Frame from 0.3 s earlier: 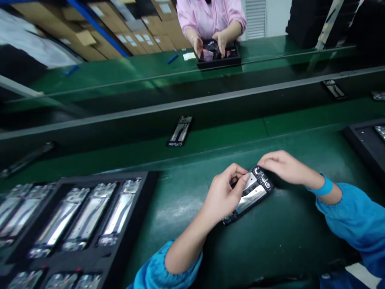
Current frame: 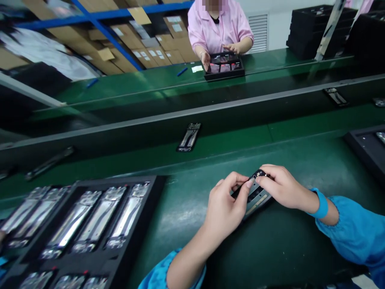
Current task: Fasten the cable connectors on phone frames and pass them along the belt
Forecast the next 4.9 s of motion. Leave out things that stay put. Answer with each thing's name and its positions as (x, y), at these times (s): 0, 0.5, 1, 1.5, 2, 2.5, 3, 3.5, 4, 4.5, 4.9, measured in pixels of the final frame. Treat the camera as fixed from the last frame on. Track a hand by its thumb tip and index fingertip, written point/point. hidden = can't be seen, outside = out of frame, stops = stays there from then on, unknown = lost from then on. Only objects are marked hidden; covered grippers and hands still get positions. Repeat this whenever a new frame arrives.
black phone frame with silver plate: hidden hidden hidden hidden (263, 161) (289, 128) stops
black phone frame with silver plate: (189, 136) (189, 136) (189, 136) (189, 136) (189, 136) (207, 138) (259, 224) (251, 216) (241, 215) (237, 220) (239, 221)
left hand: (249, 182)/(249, 187) (250, 185)/(250, 189) (251, 185)/(251, 188) (251, 184)/(251, 188) (226, 154)/(221, 146) (210, 142)/(187, 133) (242, 180)/(241, 164) (246, 175)/(245, 171) (246, 175)/(247, 169) (241, 179)/(241, 175) (253, 204)/(248, 195)
right hand: (258, 178)/(267, 186) (257, 178)/(270, 187) (257, 179)/(270, 188) (257, 179)/(270, 188) (273, 145)/(275, 152) (287, 130)/(287, 134) (271, 152)/(272, 158) (256, 175)/(260, 181) (256, 177)/(261, 182) (258, 175)/(267, 180) (277, 204)/(284, 198)

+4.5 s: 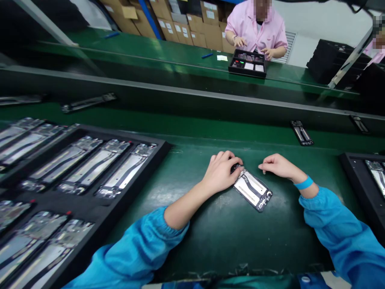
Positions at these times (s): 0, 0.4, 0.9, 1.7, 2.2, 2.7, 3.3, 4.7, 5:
black phone frame with silver plate: (251, 188) (249, 192) (248, 192) (243, 190) (242, 189) (243, 189) (243, 188) stops
left hand: (242, 168)/(241, 165) (249, 193)/(245, 184) (262, 183)/(259, 188) (263, 186)/(260, 192) (263, 187)/(261, 194) (262, 187)/(261, 193) (261, 182)/(260, 188) (261, 208)/(265, 187) (261, 208)/(264, 188)
right hand: (259, 168)/(265, 176) (269, 199)/(277, 195) (267, 203)/(276, 198) (269, 191)/(273, 199) (266, 190)/(274, 197) (267, 188)/(273, 196) (267, 187)/(273, 196) (271, 182)/(270, 188) (270, 184)/(271, 190)

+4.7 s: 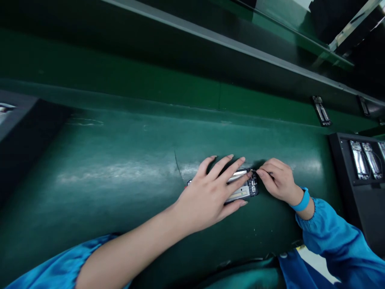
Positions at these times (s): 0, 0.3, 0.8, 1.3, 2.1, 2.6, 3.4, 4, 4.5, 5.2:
left hand: (245, 200)/(250, 176) (245, 200)/(250, 176) (243, 198)/(249, 175) (245, 199)/(250, 174) (245, 198)/(248, 175) (221, 178)/(223, 174) (213, 175)/(214, 181) (238, 165)/(239, 172) stops
right hand: (259, 171)/(257, 176) (258, 173)/(258, 179) (259, 156)/(262, 171) (258, 156)/(261, 172) (250, 171)/(261, 182) (253, 172)/(257, 184) (251, 174)/(254, 185) stops

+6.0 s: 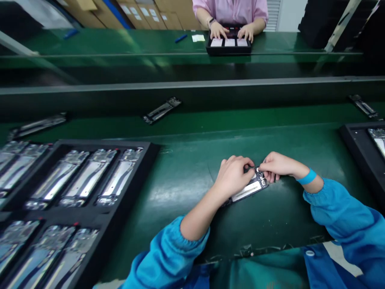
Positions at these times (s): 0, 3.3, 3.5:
black phone frame with silver plate: (244, 186) (276, 107) (278, 108)
left hand: (252, 170)/(254, 169) (172, 102)/(174, 109) (171, 106)/(169, 113)
right hand: (261, 169)/(266, 177) (273, 116)/(270, 117) (272, 118)/(269, 120)

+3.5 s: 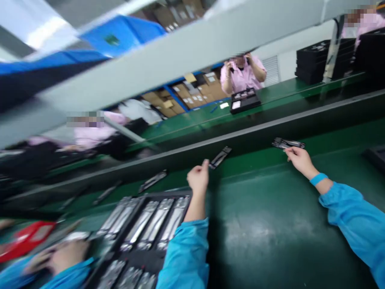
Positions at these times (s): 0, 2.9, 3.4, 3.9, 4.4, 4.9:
black phone frame with silver plate: (220, 157) hidden hidden (279, 227) (268, 226) (267, 227)

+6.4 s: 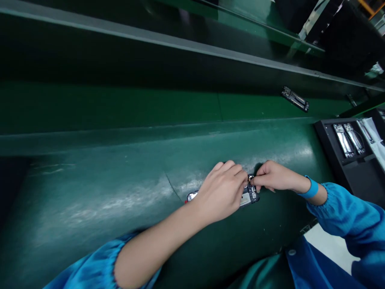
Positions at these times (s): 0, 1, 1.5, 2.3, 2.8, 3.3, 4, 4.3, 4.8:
thin dark pick tool: hidden hidden (261, 186) (263, 175) (254, 170) (259, 171) (260, 177) (262, 175) (258, 176)
left hand: (243, 181)/(241, 189) (246, 173)/(247, 170) (246, 204)/(248, 182) (248, 205)/(251, 182) (248, 200)/(248, 181) (249, 201)/(250, 180) (248, 201)/(249, 179) (247, 201)/(249, 179) (247, 200)/(246, 181)
right hand: (253, 182)/(256, 192) (256, 177)/(256, 189) (256, 187)/(261, 193) (256, 175)/(259, 183) (250, 177)/(261, 186) (252, 172)/(256, 182) (254, 176)/(256, 184) (255, 174)/(258, 183) (250, 173)/(263, 183)

